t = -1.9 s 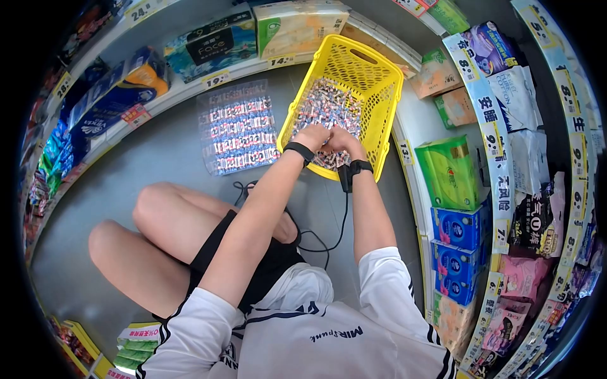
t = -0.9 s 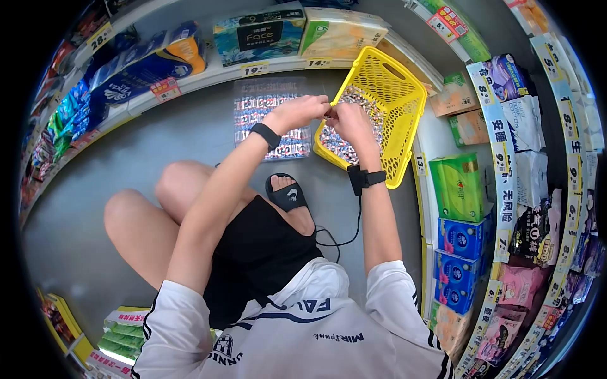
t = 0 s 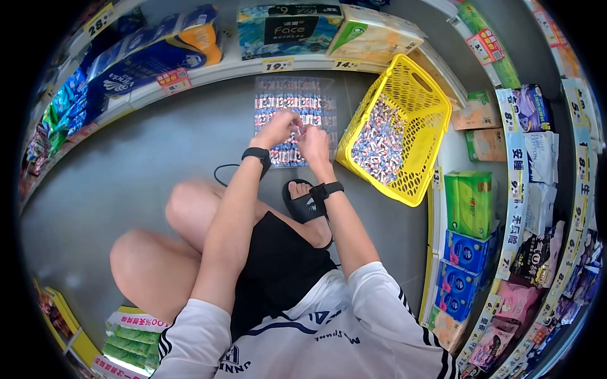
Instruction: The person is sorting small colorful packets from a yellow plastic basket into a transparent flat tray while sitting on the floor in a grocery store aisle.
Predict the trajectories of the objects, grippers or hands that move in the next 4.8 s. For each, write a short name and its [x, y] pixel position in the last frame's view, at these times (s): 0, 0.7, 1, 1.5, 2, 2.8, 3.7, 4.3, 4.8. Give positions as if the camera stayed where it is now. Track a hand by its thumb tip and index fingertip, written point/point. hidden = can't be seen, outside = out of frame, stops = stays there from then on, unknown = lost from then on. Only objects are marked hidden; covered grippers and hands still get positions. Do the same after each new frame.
small blue-and-white wrapped candy: [298, 131] [316, 137] [316, 134] [317, 135] [316, 134] hidden hidden hidden hidden
left hand: [295, 126]/[299, 121] [301, 139]/[317, 130] [300, 143]/[315, 128] [300, 142]/[312, 130] [300, 145]/[312, 130] [318, 134]/[321, 129] [380, 146]/[385, 142] [373, 149]/[370, 146] [371, 151]/[371, 147]
right hand: [300, 135]/[304, 133] [317, 139]/[317, 141] [318, 135]/[317, 138] [315, 139]/[315, 140] [315, 139]/[317, 137] [317, 148]/[317, 144] [398, 145]/[396, 142] [384, 157]/[373, 149] [377, 158]/[373, 155]

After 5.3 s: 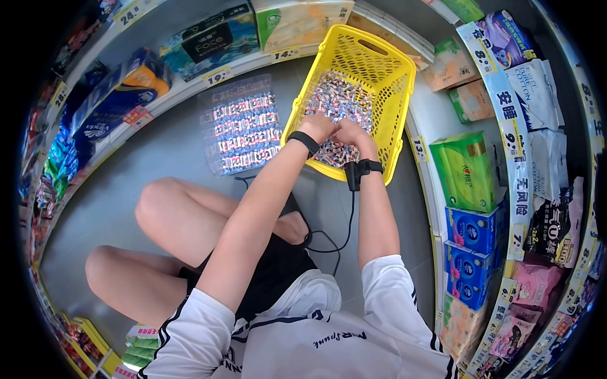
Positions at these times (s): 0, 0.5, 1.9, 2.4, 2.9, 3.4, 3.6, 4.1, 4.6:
small blue-and-white wrapped candy: hidden [332, 128] [288, 127] [255, 128] [251, 130] [262, 135] [262, 134] [265, 137] [267, 135]
left hand: [322, 134]/[326, 132] [315, 138]/[319, 136] [283, 133]/[281, 125] [252, 129]/[252, 120] [245, 140]/[246, 128] [252, 144]/[258, 133] [258, 146]/[265, 132] [257, 148]/[267, 134] [261, 150]/[269, 135]
right hand: [335, 138]/[332, 133] [326, 141]/[330, 130] [290, 138]/[297, 125] [258, 130]/[264, 123] [251, 139]/[255, 135] [269, 135]/[270, 138] [267, 135]/[270, 136] [262, 146]/[270, 140] [264, 143]/[269, 137]

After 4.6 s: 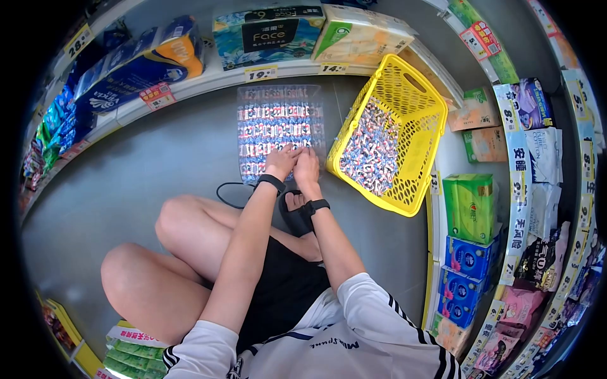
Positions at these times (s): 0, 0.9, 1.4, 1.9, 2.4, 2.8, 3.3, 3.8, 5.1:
left hand: [293, 162]/[303, 148] [287, 162]/[300, 144] [289, 161]/[300, 145] [293, 137]/[294, 135] [335, 137]/[339, 137] [371, 155]/[378, 154] [371, 159]/[371, 156] [369, 166]/[367, 162] [375, 165]/[373, 162]
right hand: [299, 156]/[303, 150] [296, 156]/[304, 144] [298, 158]/[303, 149] [300, 163]/[296, 154] [330, 171]/[325, 168] [396, 164]/[386, 158] [390, 170]/[381, 159] [378, 166]/[375, 162] [384, 168]/[382, 165]

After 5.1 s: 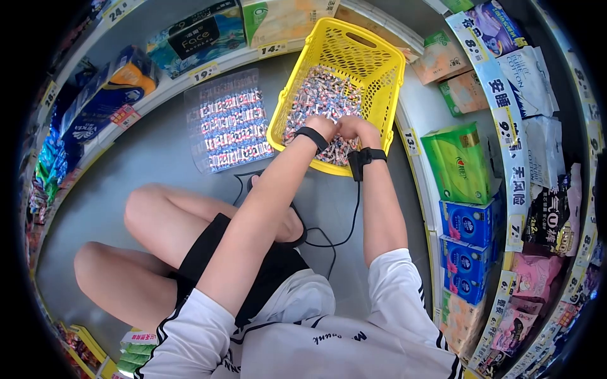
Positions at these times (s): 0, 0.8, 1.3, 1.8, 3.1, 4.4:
small blue-and-white wrapped candy: hidden [300, 111] [244, 125] [238, 132] [254, 134] [252, 135]
left hand: [329, 132]/[328, 130] [283, 118]/[297, 107] [239, 123]/[240, 115] [236, 134]/[234, 125] [245, 149]/[255, 131] [244, 148]/[250, 130]
right hand: [342, 134]/[341, 131] [297, 121]/[301, 110] [249, 126]/[254, 121] [244, 139]/[246, 133] [251, 145]/[257, 134] [249, 141]/[259, 128]

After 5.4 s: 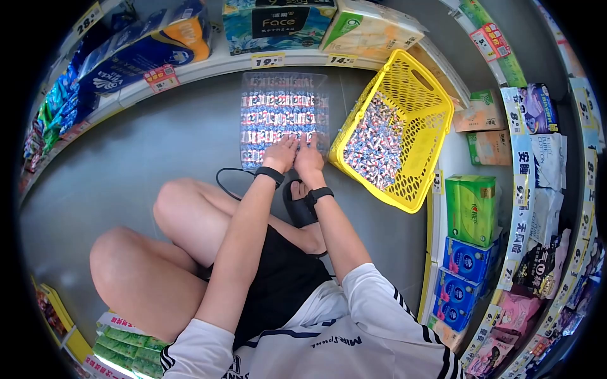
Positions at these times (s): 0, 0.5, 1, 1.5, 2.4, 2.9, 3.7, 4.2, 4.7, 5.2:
small blue-and-white wrapped candy: hidden hidden hidden hidden hidden hidden [361, 138] [370, 137] [379, 130] [322, 128]
left hand: [290, 152]/[296, 139] [289, 150]/[294, 136] [290, 151]/[293, 136] [300, 137]/[303, 131] [374, 142]/[379, 141] [356, 156]/[352, 148] [357, 157]/[359, 143] [361, 155]/[363, 151] [371, 141]/[375, 140] [307, 121]/[327, 114]
right hand: [298, 151]/[305, 132] [298, 151]/[310, 139] [299, 152]/[310, 138] [300, 153]/[308, 139] [395, 156]/[388, 152] [365, 146]/[352, 136] [363, 143]/[354, 134] [371, 147]/[360, 136] [381, 137]/[374, 128] [331, 135]/[332, 124]

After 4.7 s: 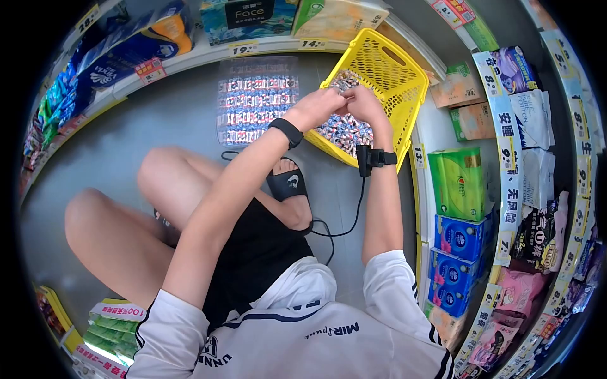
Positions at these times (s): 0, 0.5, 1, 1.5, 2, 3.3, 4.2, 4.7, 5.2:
small blue-and-white wrapped candy: [343, 96] [284, 95] [256, 83] [238, 116] hidden hidden hidden hidden hidden
left hand: [335, 106]/[339, 105] [270, 89]/[287, 80] [242, 80]/[254, 77] [229, 109]/[238, 106] [227, 124]/[226, 126] [238, 107]/[237, 106] [363, 108]/[358, 108] [353, 116]/[351, 115] [349, 116]/[348, 116]
right hand: [346, 103]/[340, 96] [292, 99]/[294, 91] [254, 88]/[262, 83] [233, 124]/[242, 123] [226, 136]/[234, 129] [246, 124]/[247, 120] [370, 130]/[373, 126] [354, 121]/[356, 118] [358, 123]/[350, 117]

